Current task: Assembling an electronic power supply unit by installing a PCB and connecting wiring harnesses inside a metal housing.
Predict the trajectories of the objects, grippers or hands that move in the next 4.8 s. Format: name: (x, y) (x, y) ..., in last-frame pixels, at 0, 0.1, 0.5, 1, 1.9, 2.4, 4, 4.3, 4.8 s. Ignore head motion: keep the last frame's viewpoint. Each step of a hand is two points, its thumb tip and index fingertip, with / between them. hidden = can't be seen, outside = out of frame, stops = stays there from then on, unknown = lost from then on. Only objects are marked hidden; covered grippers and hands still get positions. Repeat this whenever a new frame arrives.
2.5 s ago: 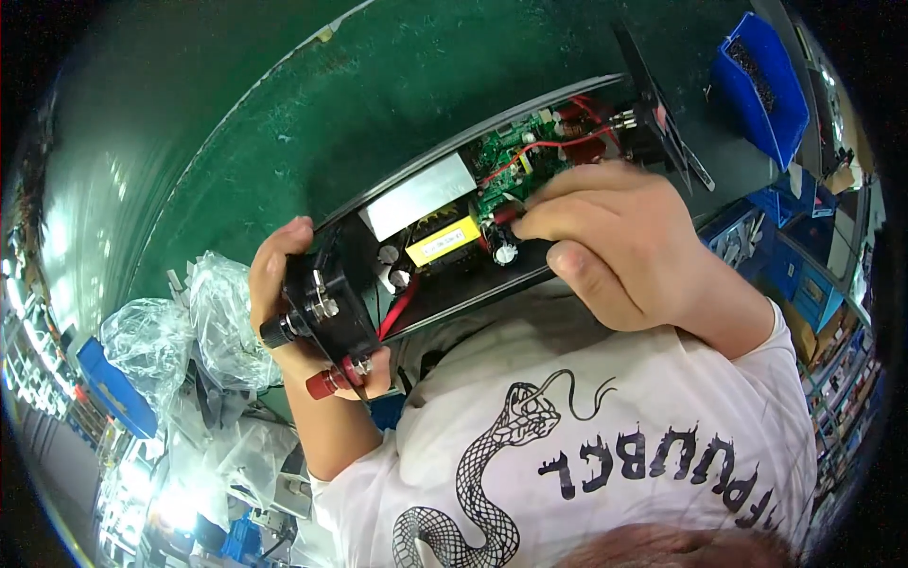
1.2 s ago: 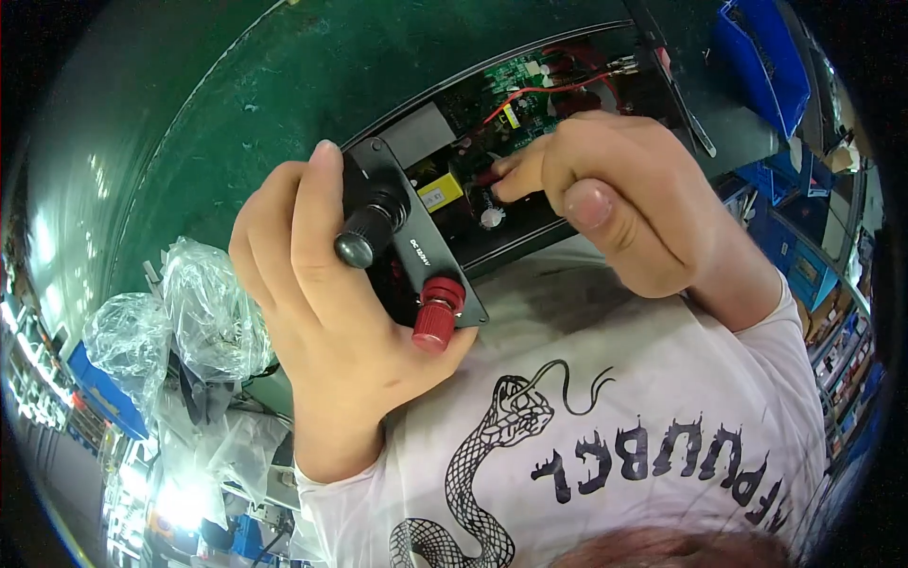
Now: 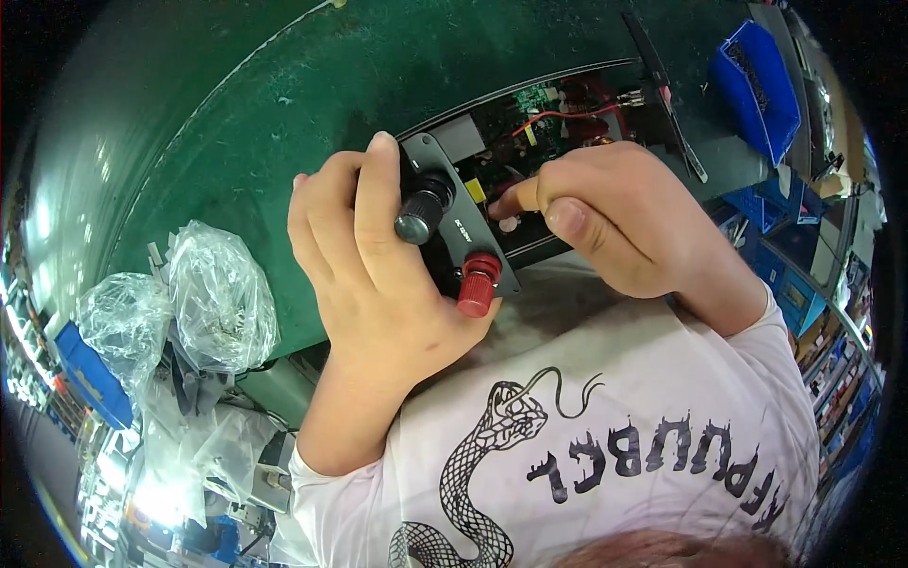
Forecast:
open black power supply unit: (511, 170) (512, 170) (504, 171) (485, 177) (440, 198) (440, 198) (431, 200) (434, 205) (453, 241)
left hand: (456, 259)/(383, 127) (457, 262)/(387, 128) (444, 275)/(344, 154) (397, 300)/(288, 203) (542, 352)/(558, 345) (534, 351)/(551, 336) (472, 250)/(471, 267) (466, 230)/(467, 224) (479, 275)/(480, 268)
right hand: (543, 218)/(546, 218) (544, 217)/(546, 218) (718, 249)/(676, 225) (738, 74)/(735, 62) (574, 332)/(562, 324) (558, 326)/(551, 318) (530, 211)/(564, 214) (549, 217)/(580, 215) (564, 244)/(575, 228)

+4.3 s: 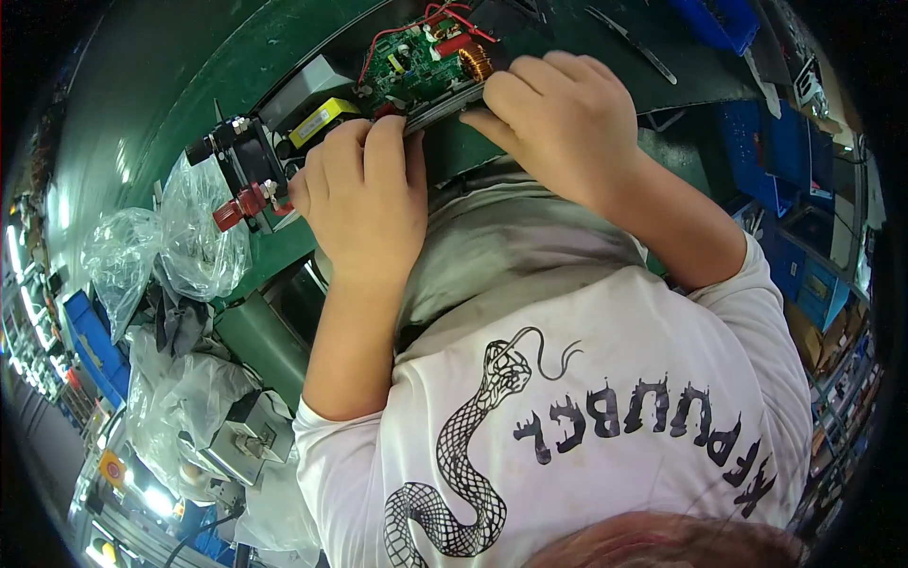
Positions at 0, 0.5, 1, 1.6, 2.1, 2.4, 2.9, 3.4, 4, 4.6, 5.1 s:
open black power supply unit: (366, 102) (383, 132) (381, 118) (345, 43) (350, 54) (350, 54) (350, 54) (350, 54) (350, 54) (350, 65) (325, 62)
left hand: (407, 138)/(396, 118) (423, 184)/(416, 165) (441, 174)/(436, 165) (428, 96)/(401, 60) (214, 248)/(212, 251) (223, 256)/(218, 265) (207, 270)/(204, 274) (349, 232)/(350, 222) (382, 196)/(377, 184) (368, 199)/(340, 168) (372, 203)/(348, 173)
right hand: (487, 121)/(511, 106) (506, 145)/(500, 109) (496, 138)/(475, 127) (489, 50)/(444, 19) (503, 131)/(481, 120) (493, 152)/(488, 147) (497, 155)/(491, 147) (403, 237)/(390, 224) (393, 183)/(403, 176) (384, 127)/(379, 119) (366, 130)/(380, 121)

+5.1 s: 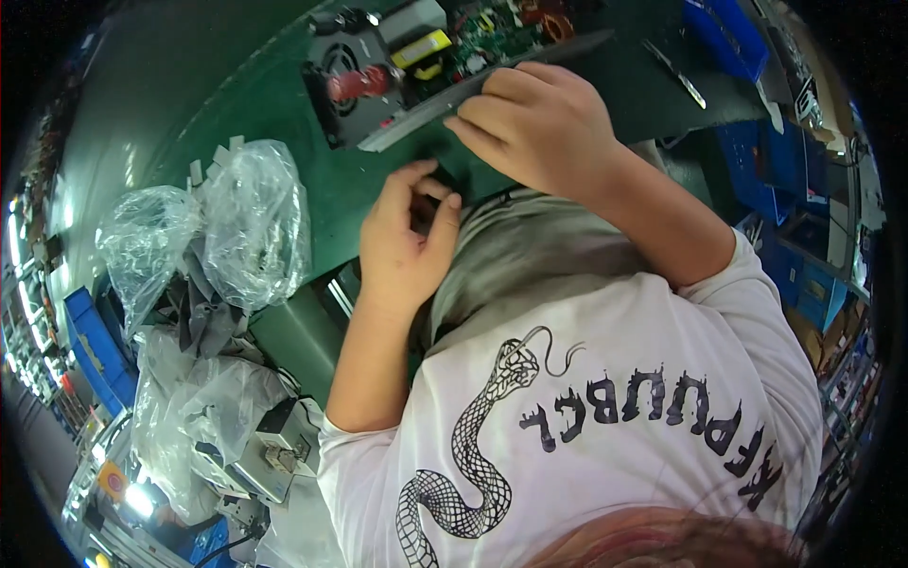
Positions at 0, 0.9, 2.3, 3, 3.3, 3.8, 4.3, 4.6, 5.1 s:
open black power supply unit: (454, 50) outside hidden hidden hidden hidden hidden hidden hidden
open black power supply unit: hidden hidden hidden (488, 157) (487, 156) (488, 151) (523, 130) (510, 142) (522, 141)
left hand: (451, 200)/(430, 168) (428, 210)/(416, 184) (398, 171)/(402, 149) (391, 238)/(354, 189) (399, 241)/(353, 208) (396, 240)/(351, 210) (456, 246)/(359, 200) (383, 361)/(376, 359) (430, 329)/(437, 321)
right hand: (464, 126)/(480, 119) (419, 19)/(404, 1) unknown

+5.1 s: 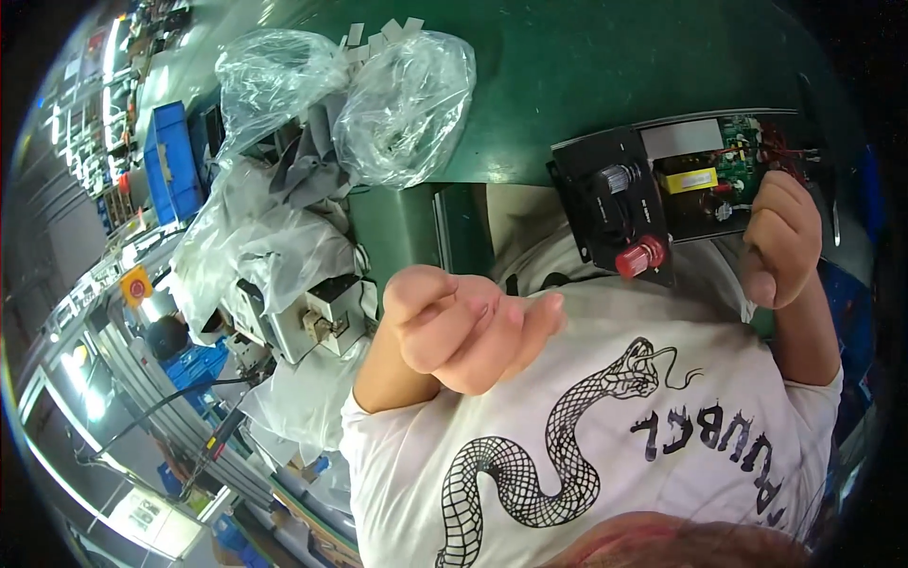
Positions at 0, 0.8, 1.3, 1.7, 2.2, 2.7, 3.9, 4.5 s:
open black power supply unit: (702, 177) (702, 185) (697, 183) (697, 183) (697, 183) (697, 183) (687, 185) (676, 191)
left hand: (548, 295)/(562, 293) (575, 319)/(597, 333) (603, 297)/(620, 316) (611, 298)/(630, 310) (622, 307)/(641, 318) (626, 299)/(644, 303) (560, 291)/(500, 165) (585, 294)/(563, 218)
right hand: (746, 275)/(764, 237) (740, 242)/(749, 227) (645, 350)/(640, 343) (663, 349)/(650, 340) (815, 305)/(809, 260) (816, 230)/(810, 175) (814, 196)/(771, 198) (820, 205)/(771, 183)

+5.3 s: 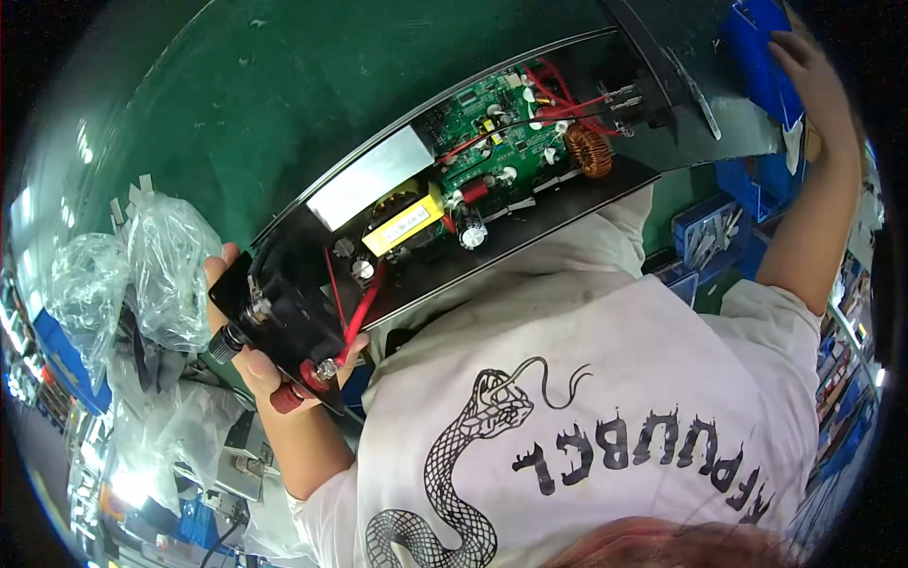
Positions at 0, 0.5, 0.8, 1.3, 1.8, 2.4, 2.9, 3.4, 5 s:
open black power supply unit: (440, 202) (432, 199) (432, 200) (434, 183) (434, 183) (435, 193) (421, 180) (425, 183) (435, 183)
small screw: hidden hidden hidden hidden (539, 345) (570, 212) (581, 212) (561, 198) hidden
left hand: (323, 353)/(193, 293) (354, 343)/(193, 354) (299, 409)/(154, 384) (489, 459)/(480, 455) (523, 345)/(545, 341) (495, 254)/(496, 259) (473, 217)/(479, 216) (482, 217)/(481, 219) (480, 210)/(483, 206)

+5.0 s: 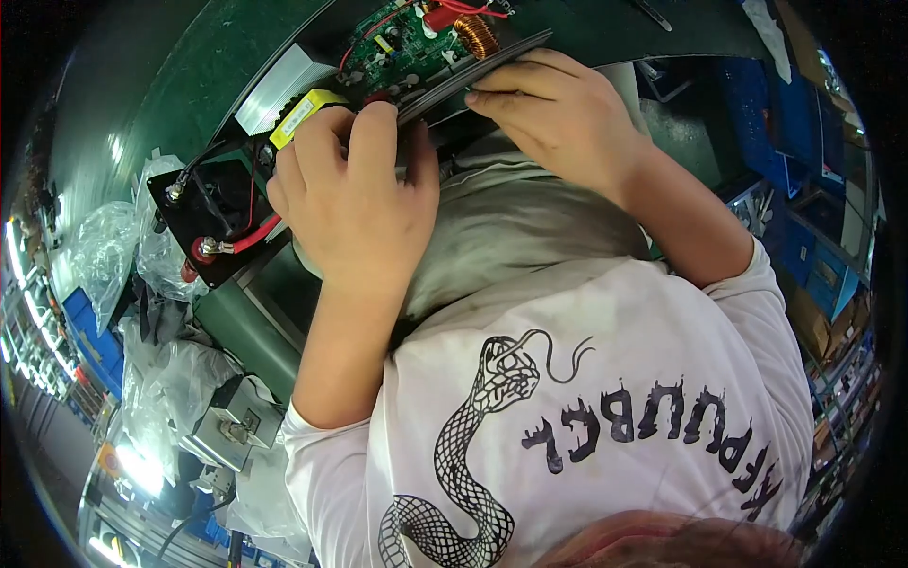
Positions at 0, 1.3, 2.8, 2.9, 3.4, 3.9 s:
open black power supply unit: (348, 99) (338, 97) (325, 101) (329, 99) (306, 101) (305, 93)
metal tweezers: (653, 14) (653, 14) (566, 45) (508, 90) (445, 116) (457, 107)
left hand: (408, 129)/(393, 111) (409, 160)/(407, 140) (411, 150)/(389, 116) (414, 150)/(387, 120) (403, 152)/(379, 123) (405, 147)/(380, 108)
right hand: (501, 116)/(475, 99) (497, 132)/(527, 136) (610, 60)/(610, 29) (559, 100)/(546, 71) (516, 113)/(520, 100) (526, 120)/(521, 109)

